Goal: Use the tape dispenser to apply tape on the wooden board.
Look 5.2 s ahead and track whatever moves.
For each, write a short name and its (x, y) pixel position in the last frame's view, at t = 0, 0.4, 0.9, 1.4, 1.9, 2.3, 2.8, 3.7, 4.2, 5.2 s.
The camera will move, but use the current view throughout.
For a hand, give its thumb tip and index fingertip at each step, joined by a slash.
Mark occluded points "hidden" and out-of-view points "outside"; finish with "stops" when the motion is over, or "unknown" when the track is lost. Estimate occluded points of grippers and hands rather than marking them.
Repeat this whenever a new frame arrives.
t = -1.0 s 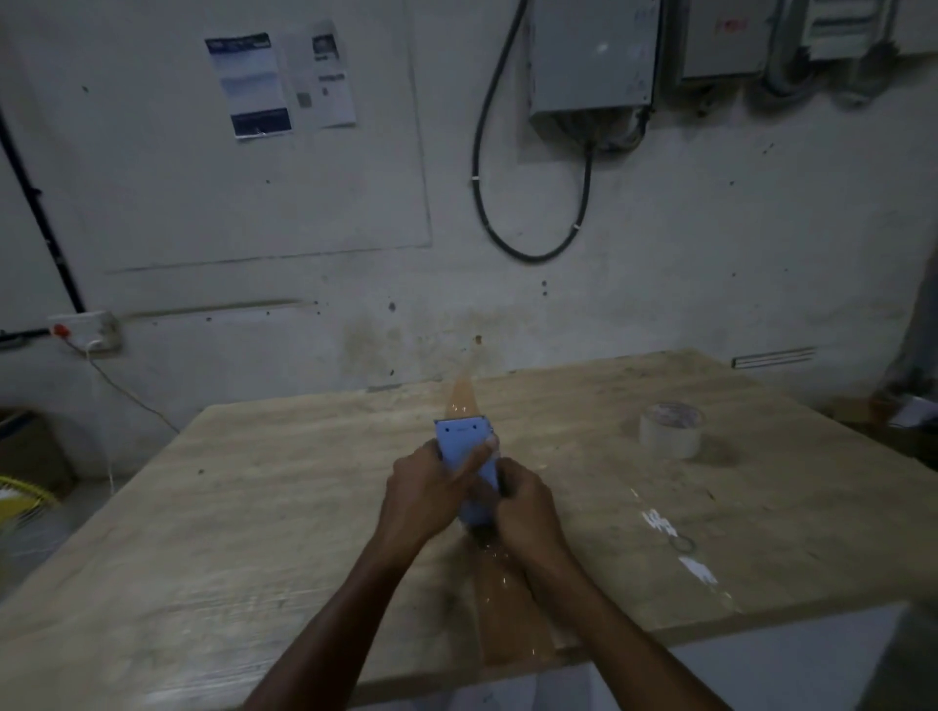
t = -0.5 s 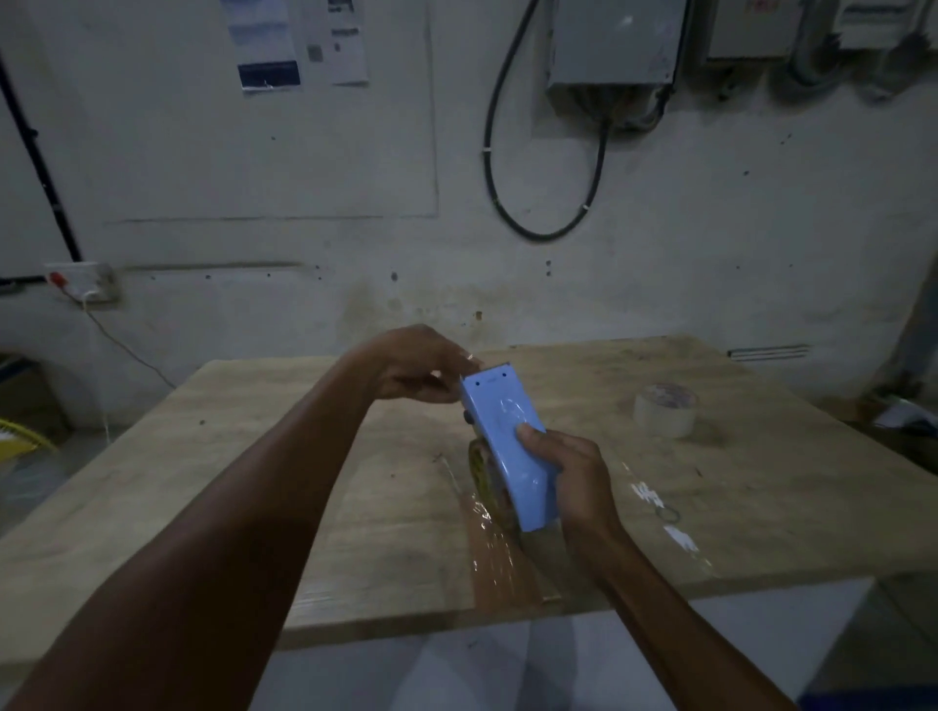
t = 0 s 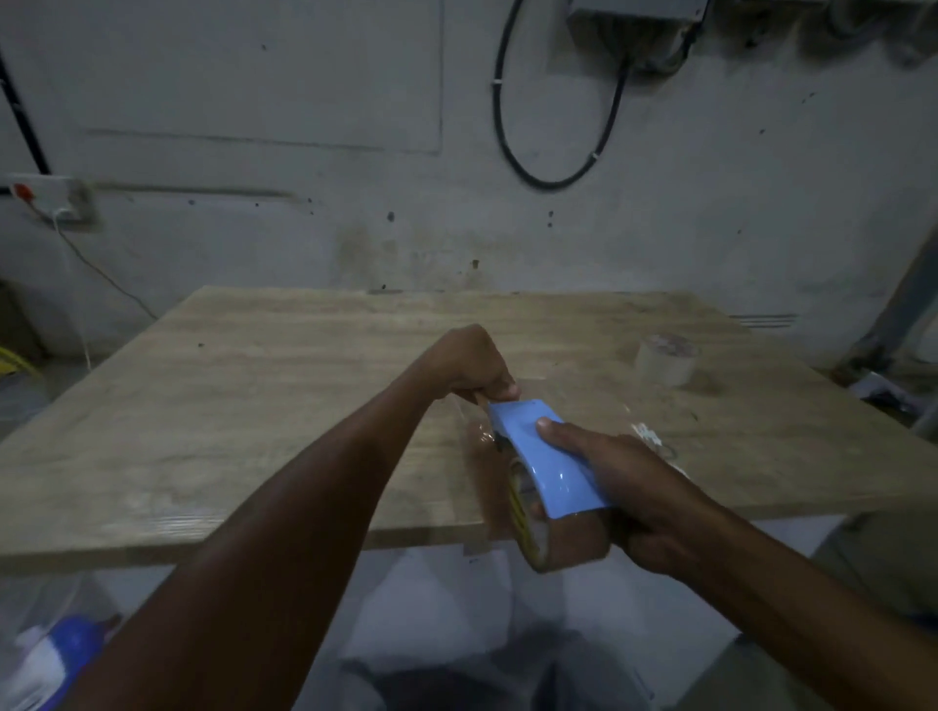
blue tape dispenser with brown tape roll: (548, 476) (539, 536) (544, 543) (546, 547) (547, 548) (546, 551) (550, 579) (556, 606) (560, 613) (560, 630)
left hand: (508, 392)/(499, 391) (499, 422)/(490, 420) (506, 438)/(513, 435) (557, 420)/(549, 391) (549, 421)/(551, 396) (551, 419)/(552, 395) (550, 420)/(549, 398) (564, 443)/(561, 413) (585, 465)/(572, 424) (580, 469)/(568, 432)
right hand: (531, 430)/(524, 452) (517, 489)/(517, 517) (526, 492)/(523, 523) (520, 499)/(524, 516) (509, 484)/(518, 518) (510, 489)/(520, 533) (513, 513)/(518, 560) (514, 531)/(527, 586) (519, 538)/(529, 585) (525, 550)/(532, 602)

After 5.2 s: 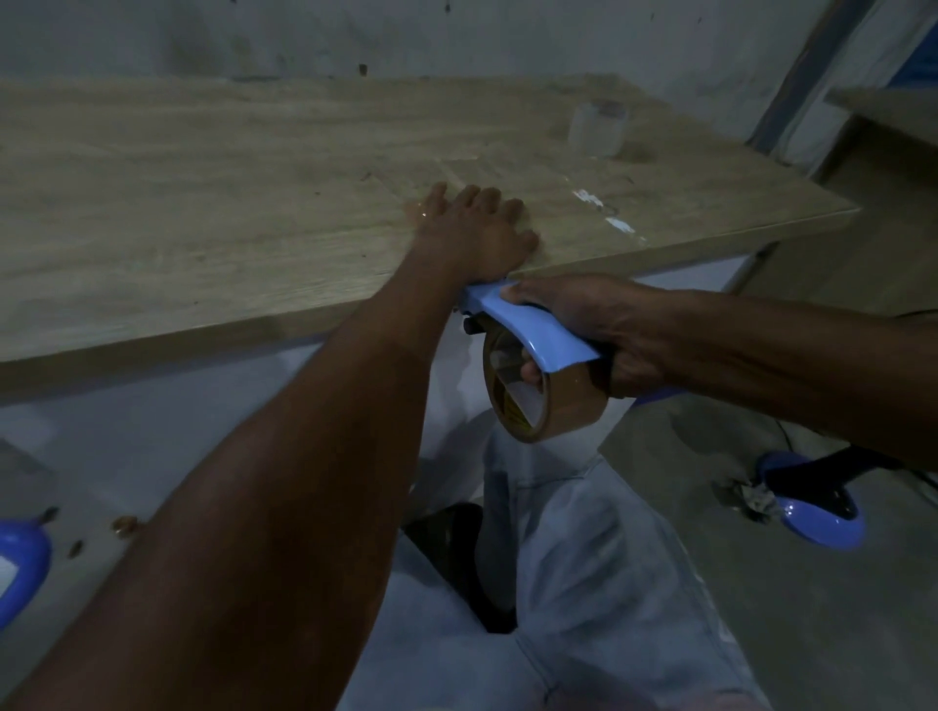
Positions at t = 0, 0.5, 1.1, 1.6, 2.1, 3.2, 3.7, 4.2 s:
blue tape dispenser with brown tape roll: (536, 352) (524, 363) (509, 377) (581, 322) (528, 135) (475, 116) (476, 112) (480, 98)
left hand: (531, 231)/(512, 203) (532, 233)/(512, 208) (537, 233)/(512, 196) (510, 202)/(488, 173) (441, 182)/(417, 164) (390, 155)/(358, 137) stops

